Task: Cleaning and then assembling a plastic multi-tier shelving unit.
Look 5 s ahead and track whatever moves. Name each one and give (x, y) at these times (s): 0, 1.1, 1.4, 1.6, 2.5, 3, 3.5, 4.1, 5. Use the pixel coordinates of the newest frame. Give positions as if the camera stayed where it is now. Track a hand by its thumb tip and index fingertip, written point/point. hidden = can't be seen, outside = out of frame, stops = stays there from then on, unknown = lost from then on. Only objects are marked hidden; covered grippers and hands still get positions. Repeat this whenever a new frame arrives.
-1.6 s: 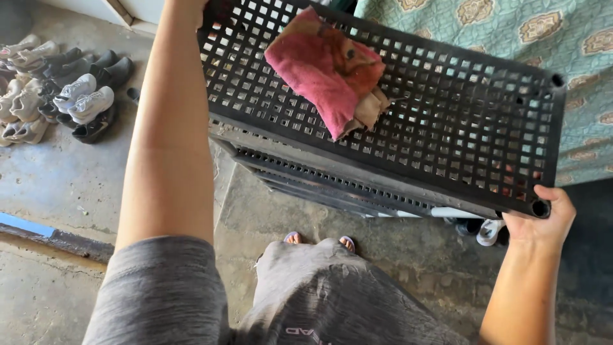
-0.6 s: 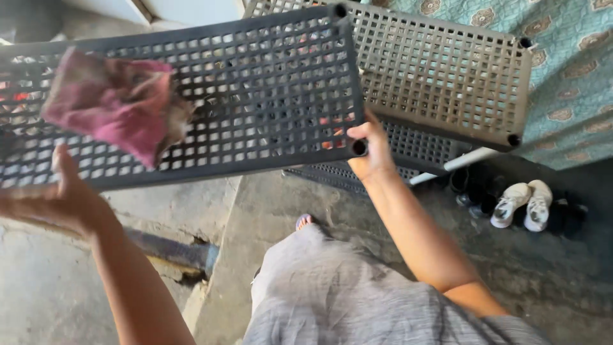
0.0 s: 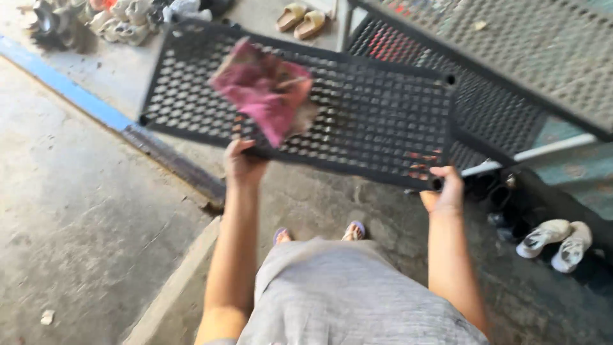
black perforated shelf panel: (305, 105) (289, 126) (297, 126) (305, 130) (303, 112) (299, 105) (301, 107) (280, 106) (289, 111)
pink cloth: (266, 88) (350, 60) outside (548, 55) outside outside outside outside (530, 91)
left hand: (248, 144)/(245, 123) (245, 141)/(250, 126) (251, 143)/(260, 125) (256, 143)/(266, 123) (262, 133)/(266, 112) (260, 130)/(267, 111) (265, 130)/(271, 108) (260, 131)/(267, 112) (262, 130)/(272, 113)
right hand: (435, 171)/(432, 152) (361, 81)/(358, 67) outside (542, 40)/(543, 57) outside outside (597, 21)/outside outside (472, 59)/(482, 46)

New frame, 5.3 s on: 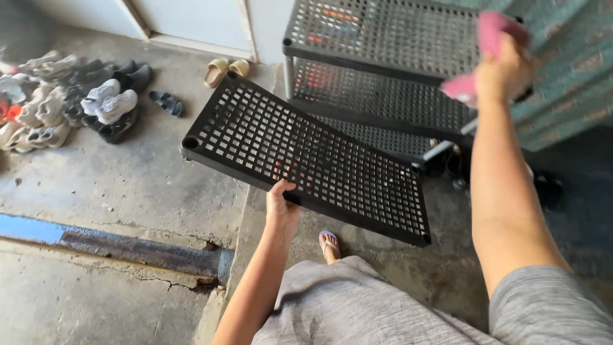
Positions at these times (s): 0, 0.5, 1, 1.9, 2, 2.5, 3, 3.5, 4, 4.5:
black perforated shelf panel: (308, 159) (328, 146) (332, 145) (354, 129) (351, 129) (363, 137) (369, 132) (369, 131) (356, 127) (357, 139)
pink cloth: (493, 43) (301, 52) (297, 66) (344, 42) (407, 38) (443, 51) (459, 41) (493, 25) (394, 17) (509, 94)
left hand: (290, 186)/(287, 164) (302, 186)/(298, 167) (308, 187)/(301, 168) (311, 177)/(305, 156) (307, 174)/(304, 156) (314, 173)/(311, 156) (323, 172)/(318, 150) (328, 172)/(325, 152) (322, 174)/(321, 156) (316, 173)/(314, 154)
right hand: (466, 58)/(467, 46) (309, 54)/(305, 39) (308, 62)/(298, 53) (351, 56)/(343, 46) (404, 49)/(397, 50) (448, 61)/(451, 59) (466, 58)/(466, 50) (479, 40)/(484, 26) (391, 30)/(390, 33) (516, 107)/(518, 88)

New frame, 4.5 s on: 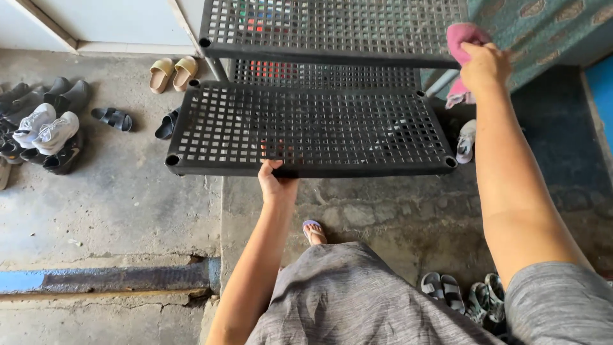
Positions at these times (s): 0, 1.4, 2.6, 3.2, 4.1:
black perforated shelf panel: (308, 129) (312, 270) (326, 217) (330, 203) (330, 203)
pink cloth: (464, 50) (400, 257) (375, 200) (372, 189) (372, 189)
multi-tier plastic shelving rack: (326, 53) (326, 53) (326, 53) (315, 160) (324, 148)
left hand: (279, 166)/(274, 144) (279, 266)/(282, 259) (309, 243)/(310, 237) (243, 162)/(231, 155) (245, 146)/(249, 144)
right hand: (473, 60)/(474, 39) (404, 246)/(416, 239) (393, 200)/(398, 192) (403, 145)/(404, 135) (416, 136)/(408, 141)

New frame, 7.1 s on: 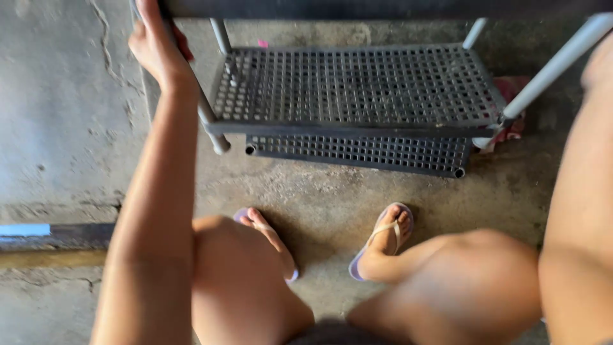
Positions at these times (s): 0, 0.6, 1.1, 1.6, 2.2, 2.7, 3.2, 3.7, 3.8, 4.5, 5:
black perforated shelf panel: (356, 150) (356, 150) (356, 150) (356, 150) (356, 150) (356, 150) (356, 150) (356, 150) (356, 150) (364, 229) (353, 244)
multi-tier plastic shelving rack: (359, 58) (376, 38) (366, 30) (354, 18) (336, 12) (341, 68) (324, 111) (275, 128) (285, 126) (317, 147) (310, 145)
left hand: outside/(171, 35) (172, 39)/(199, 74) (181, 59)/(204, 96) (182, 63)/(204, 102) (183, 109)/(205, 142) (197, 142)/(201, 162) (232, 192)/(178, 161) (319, 249)/(321, 232) (315, 234)/(319, 228) (310, 208)/(314, 203) (293, 207)/(298, 203)

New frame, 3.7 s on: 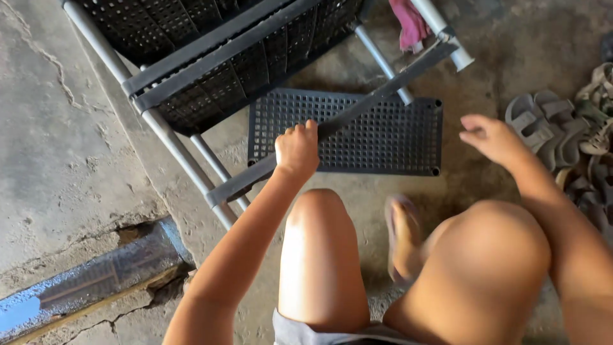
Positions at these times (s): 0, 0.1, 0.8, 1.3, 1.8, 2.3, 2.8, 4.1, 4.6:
black perforated shelf panel: (347, 134) (347, 134) (345, 132) (343, 154) (350, 194) (346, 194) (366, 184) stops
multi-tier plastic shelving rack: (239, 58) (248, 56) (282, 74) (276, 76) (275, 79) (276, 74) (270, 55) (274, 42) (267, 46)
short grey tube foot: (460, 58) (460, 58) (460, 58) (460, 58) (460, 58) (460, 58) (460, 58) hidden (464, 69)
small black plastic corner piece: hidden hidden hidden hidden hidden hidden (430, 58) (430, 58) (430, 81)
left hand: (313, 152)/(309, 137) (305, 143)/(307, 135) (294, 126)/(296, 119) (279, 129)/(282, 123) (287, 137)/(290, 129) (293, 143)/(295, 134) (386, 59)/(364, 55) (407, 36)/(402, 44) (394, 32)/(389, 44)
right hand: (464, 135)/(468, 119) (458, 166)/(458, 151) (329, 184)/(308, 145) (346, 198)/(313, 181) (356, 248)/(321, 229) (353, 247)/(319, 234) (435, 87)/(445, 84) (400, 85)/(411, 82) (404, 118)/(411, 116)

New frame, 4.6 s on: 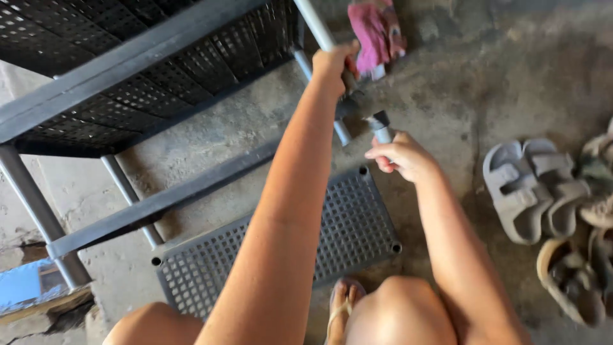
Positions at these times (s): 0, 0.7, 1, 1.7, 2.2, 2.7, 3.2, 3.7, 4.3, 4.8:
multi-tier plastic shelving rack: (163, 81) (168, 120) stops
short grey tube foot: (384, 137) (392, 154) (374, 186) (338, 205) (332, 204) (350, 192) (420, 176) (409, 184) (393, 195) hidden
small black plastic corner piece: (377, 120) (388, 140) (374, 156) (329, 207) (318, 209) (308, 207) (334, 182) (378, 182) (401, 173) (401, 173)
left hand: (353, 38)/(346, 54) (334, 64)/(317, 43) (349, 186)/(367, 169) (323, 196)/(326, 192) (328, 215)/(320, 211) (325, 215)/(331, 201) (341, 189)/(334, 176) (384, 185)/(375, 176) (338, 192)/(340, 174) (53, 220)/(41, 191)
right hand: (366, 154)/(375, 150) (382, 162)/(394, 147) (367, 190)/(367, 182) (339, 211)/(346, 205) (346, 197)/(349, 191) (356, 193)/(359, 178) (410, 182)/(420, 161) (391, 162)/(386, 155) (425, 143)/(429, 138) (248, 250)/(250, 245)

